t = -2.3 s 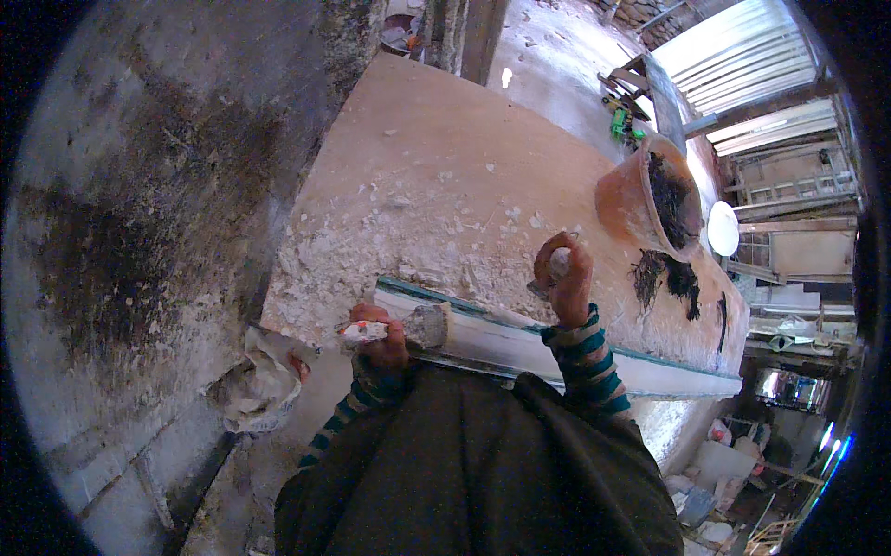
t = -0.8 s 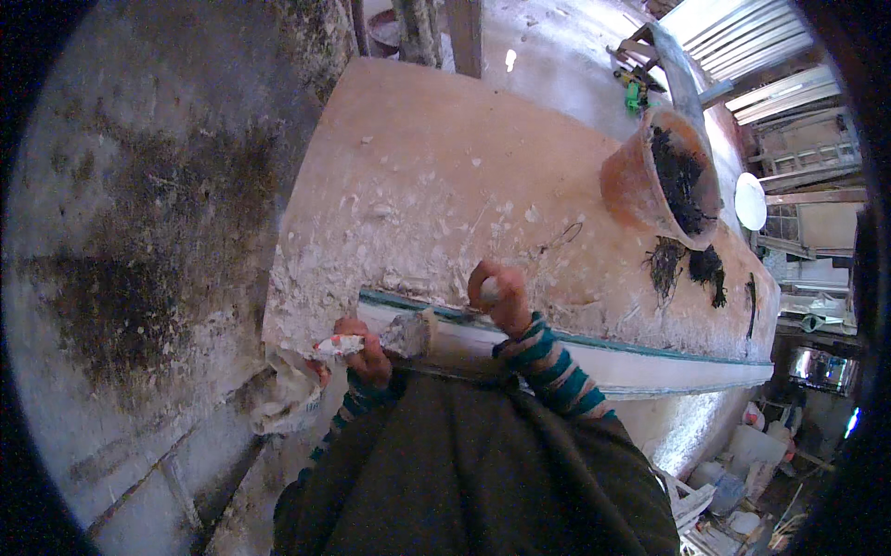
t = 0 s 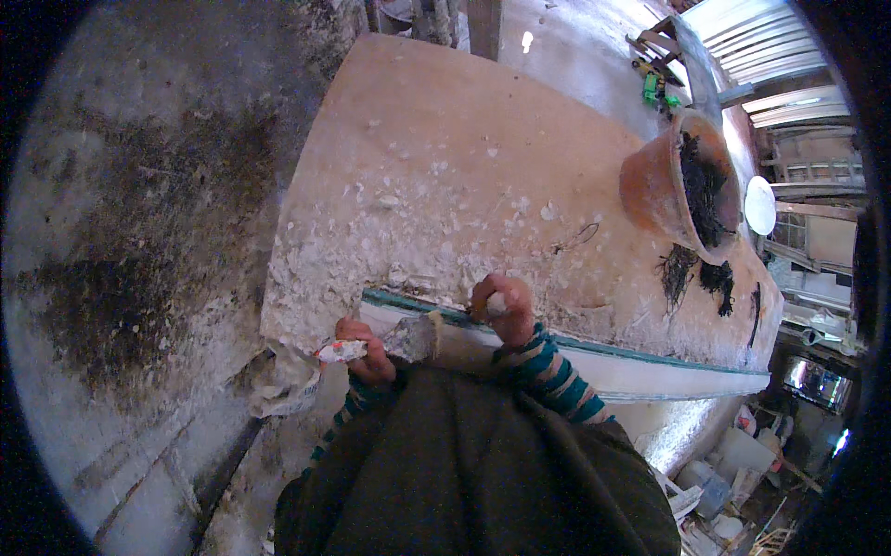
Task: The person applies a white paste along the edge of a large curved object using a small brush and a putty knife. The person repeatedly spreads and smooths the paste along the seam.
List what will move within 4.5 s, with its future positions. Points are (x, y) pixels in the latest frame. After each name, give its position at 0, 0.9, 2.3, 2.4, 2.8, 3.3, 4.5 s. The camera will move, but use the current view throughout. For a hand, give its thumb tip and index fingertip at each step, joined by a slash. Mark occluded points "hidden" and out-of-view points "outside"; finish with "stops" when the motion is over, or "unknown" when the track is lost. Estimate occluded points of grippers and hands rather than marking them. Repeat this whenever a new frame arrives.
plaster-covered paintbrush: (386, 343) (382, 340) (512, 346) (499, 349) (409, 350) (461, 378) (463, 383)
narrow putty knife: (486, 307) (515, 305) (593, 339) (589, 341) (583, 334) (574, 333) (557, 339)
left hand: (373, 337)/(364, 335) (370, 336)/(362, 333) (517, 345)/(504, 345) (500, 343)/(487, 347) (407, 345)/(399, 360) (451, 377)/(444, 390) (461, 386)/(445, 393)
right hand: (520, 293)/(487, 305) (565, 296)/(506, 311) (610, 343)/(608, 332) (608, 350)/(601, 336) (602, 335)/(592, 322) (595, 336)/(586, 330) (581, 349)/(571, 338)

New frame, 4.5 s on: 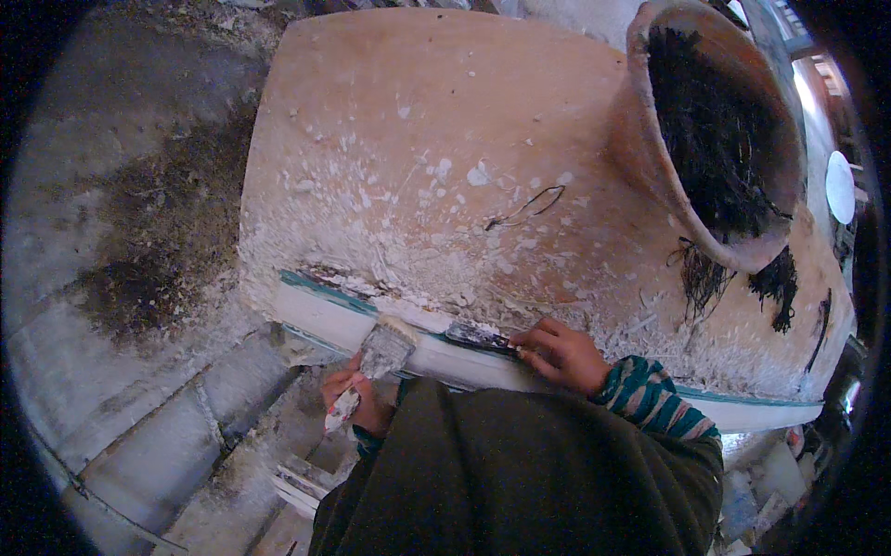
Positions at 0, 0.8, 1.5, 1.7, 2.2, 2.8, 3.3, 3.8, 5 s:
narrow putty knife: (496, 341) (494, 332) (496, 335) (495, 333) (497, 321) (499, 316) (496, 312) (492, 327) (462, 331)
right hand: (527, 358)/(516, 342) (530, 340)/(519, 328) (528, 347)/(515, 333) (525, 345)/(514, 330) (526, 324)/(517, 313) (522, 317)/(515, 314) (521, 313)/(514, 309) (523, 327)/(514, 317) (500, 341)/(484, 327)

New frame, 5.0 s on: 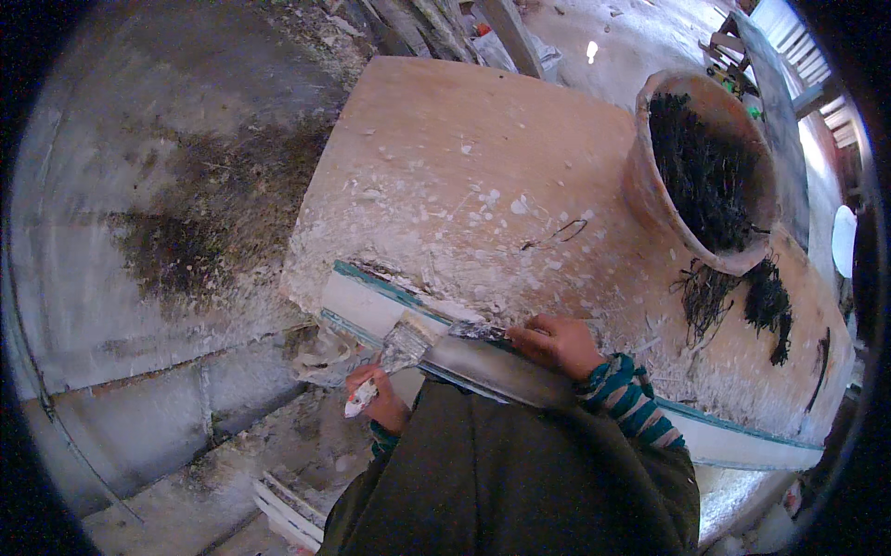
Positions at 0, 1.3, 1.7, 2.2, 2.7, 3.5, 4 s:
plaster-covered paintbrush: (391, 363) (390, 293) (369, 289) (253, 250) (431, 355) (439, 337) (258, 264)
narrow putty knife: (491, 334) (516, 363) (501, 387) (508, 427) (531, 437) (522, 427) (456, 410)
left hand: (378, 371)/(371, 374) (383, 279)/(376, 282) (360, 283)/(353, 280) (252, 249)/(250, 253) (411, 342)/(407, 336) (422, 319)/(418, 309) (250, 253)/(249, 255)
right hand: (524, 346)/(511, 331) (528, 386)/(533, 372) (503, 412)/(512, 401) (501, 441)/(515, 430) (527, 454)/(539, 441) (519, 448)/(531, 435) (445, 416)/(464, 405)

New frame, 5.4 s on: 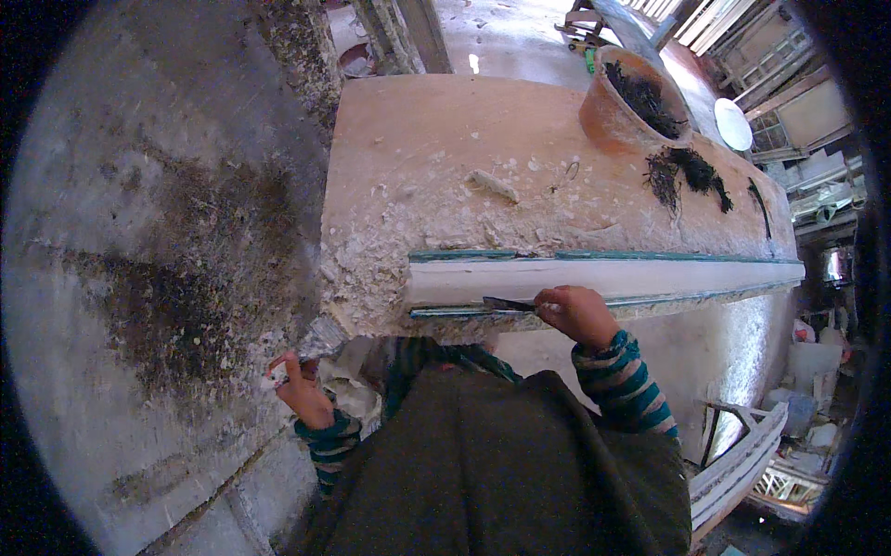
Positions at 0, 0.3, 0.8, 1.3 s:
plaster-covered paintbrush: (308, 349) (330, 344) (331, 350) (336, 345)
narrow putty knife: (521, 304) (562, 301) (523, 302) (475, 306)
left hand: (289, 355)/(289, 354) (308, 351)/(306, 349) (309, 362)/(308, 358) (314, 352)/(313, 351)
right hand: (539, 313)/(539, 305) (574, 307)/(572, 301) (544, 308)/(542, 300) (502, 314)/(499, 303)

